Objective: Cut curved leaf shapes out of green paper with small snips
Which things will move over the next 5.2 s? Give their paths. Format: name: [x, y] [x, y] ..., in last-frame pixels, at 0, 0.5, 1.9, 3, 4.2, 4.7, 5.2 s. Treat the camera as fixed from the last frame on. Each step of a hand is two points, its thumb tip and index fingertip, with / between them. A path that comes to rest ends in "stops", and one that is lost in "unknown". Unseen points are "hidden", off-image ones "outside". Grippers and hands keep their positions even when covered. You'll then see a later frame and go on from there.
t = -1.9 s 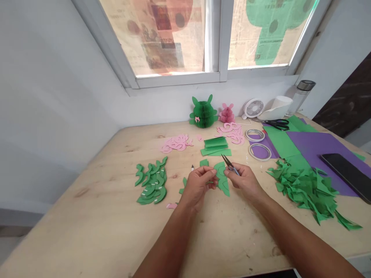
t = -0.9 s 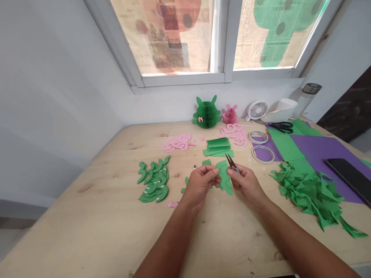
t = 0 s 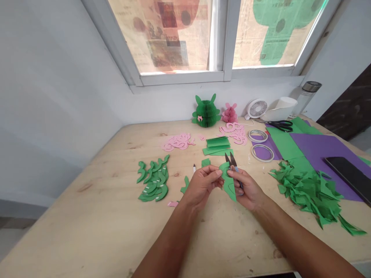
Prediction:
small thread snips: [233, 164] [232, 169] [221, 174] hidden hidden hidden hidden
green paper cutout piece: [228, 180] [222, 172] [212, 169] [217, 171] stops
left hand: [222, 171]/[222, 175] [218, 167]/[215, 170] [208, 162]/[205, 164] [212, 164]/[210, 166] stops
right hand: [227, 173]/[232, 176] [233, 163]/[230, 175] [222, 173]/[222, 186] [222, 172]/[230, 186] [221, 173]/[226, 187] stops

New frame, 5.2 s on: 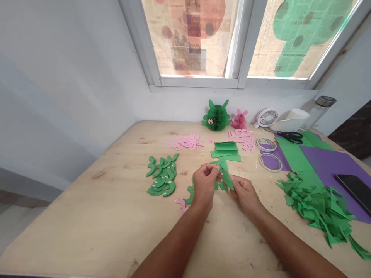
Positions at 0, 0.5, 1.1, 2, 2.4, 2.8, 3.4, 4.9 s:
right hand: [229, 176]/[231, 190] [230, 175]/[227, 190] [229, 175]/[228, 190] [228, 176]/[228, 190] [228, 177]/[227, 190] [229, 176]/[229, 190] [229, 177]/[227, 189] [236, 172]/[237, 188]

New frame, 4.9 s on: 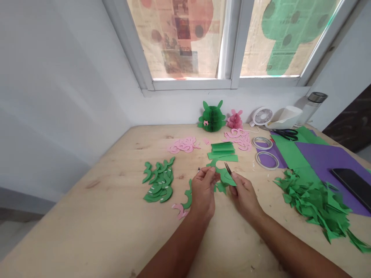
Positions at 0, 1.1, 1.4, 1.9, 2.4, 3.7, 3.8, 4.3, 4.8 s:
small thread snips: [230, 171] [241, 170] [241, 169] [243, 169] [246, 167] [241, 171] [240, 171] [232, 175] [228, 182]
green paper cutout piece: [225, 177] [232, 186] [229, 185] [229, 186] [231, 184] [229, 174] [229, 175] [217, 168] [215, 170]
left hand: [216, 169]/[213, 171] [232, 181]/[227, 182] [231, 180]/[225, 181] [230, 179]/[226, 180] [231, 179]/[228, 181] [231, 179]/[227, 181] [231, 180]/[227, 182] [219, 171]/[215, 174] [218, 174]/[213, 176]
right hand: [232, 173]/[234, 189] [233, 173]/[234, 178] [233, 173]/[234, 179] [234, 172]/[235, 177] [239, 169]/[238, 174] [232, 173]/[234, 180] [232, 173]/[233, 179] [233, 172]/[227, 184] [228, 177]/[224, 191]

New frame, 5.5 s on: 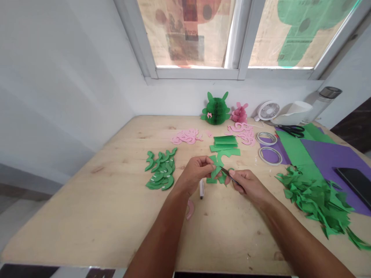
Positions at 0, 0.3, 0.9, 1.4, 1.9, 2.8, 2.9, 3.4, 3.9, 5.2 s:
small thread snips: [230, 176] [229, 176] [228, 175] [228, 175] [227, 175] [227, 175] [227, 175] [230, 172] [239, 167] [227, 172]
green paper cutout piece: [218, 164] [218, 164] [218, 163] [219, 163] [218, 163] [218, 164] [218, 164] [216, 164] [226, 173] [221, 155]
left hand: [219, 168]/[213, 168] [219, 168]/[214, 168] [218, 168]/[214, 169] [217, 168]/[213, 169] [217, 169]/[213, 169] [218, 170]/[213, 170] [218, 169]/[213, 170] [216, 168]/[211, 168] [226, 177]/[223, 177] [221, 161]/[219, 163]
right hand: [229, 171]/[227, 186] [229, 171]/[226, 185] [229, 171]/[226, 187] [229, 172]/[226, 187] [229, 173]/[227, 188] [227, 173]/[227, 188] [228, 173]/[227, 188] [232, 171]/[229, 184] [229, 171]/[231, 176] [229, 170]/[223, 180]

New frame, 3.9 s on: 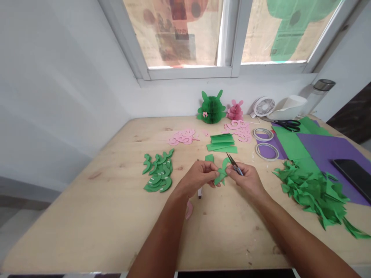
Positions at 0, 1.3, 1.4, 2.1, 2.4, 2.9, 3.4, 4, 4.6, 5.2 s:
small thread snips: [235, 164] [224, 170] stops
green paper cutout piece: [222, 171] [217, 154] stops
left hand: [222, 175]/[219, 176] [217, 160]/[215, 162] stops
right hand: [225, 169]/[228, 174] [225, 168]/[221, 179] stops

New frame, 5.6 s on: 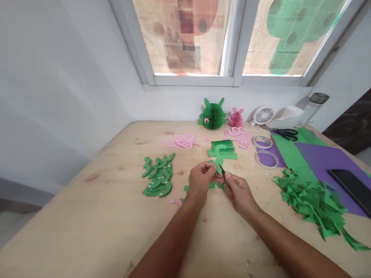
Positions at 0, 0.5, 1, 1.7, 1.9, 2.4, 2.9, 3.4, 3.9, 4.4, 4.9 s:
left hand: [219, 166]/[217, 168] [219, 167]/[217, 168] [217, 166]/[214, 168] [217, 166]/[214, 167] [217, 167]/[214, 168] [218, 167]/[215, 168] [218, 167]/[215, 168] [219, 167]/[216, 168] [219, 167]/[216, 169] [219, 167]/[216, 169] [213, 164]/[209, 165]

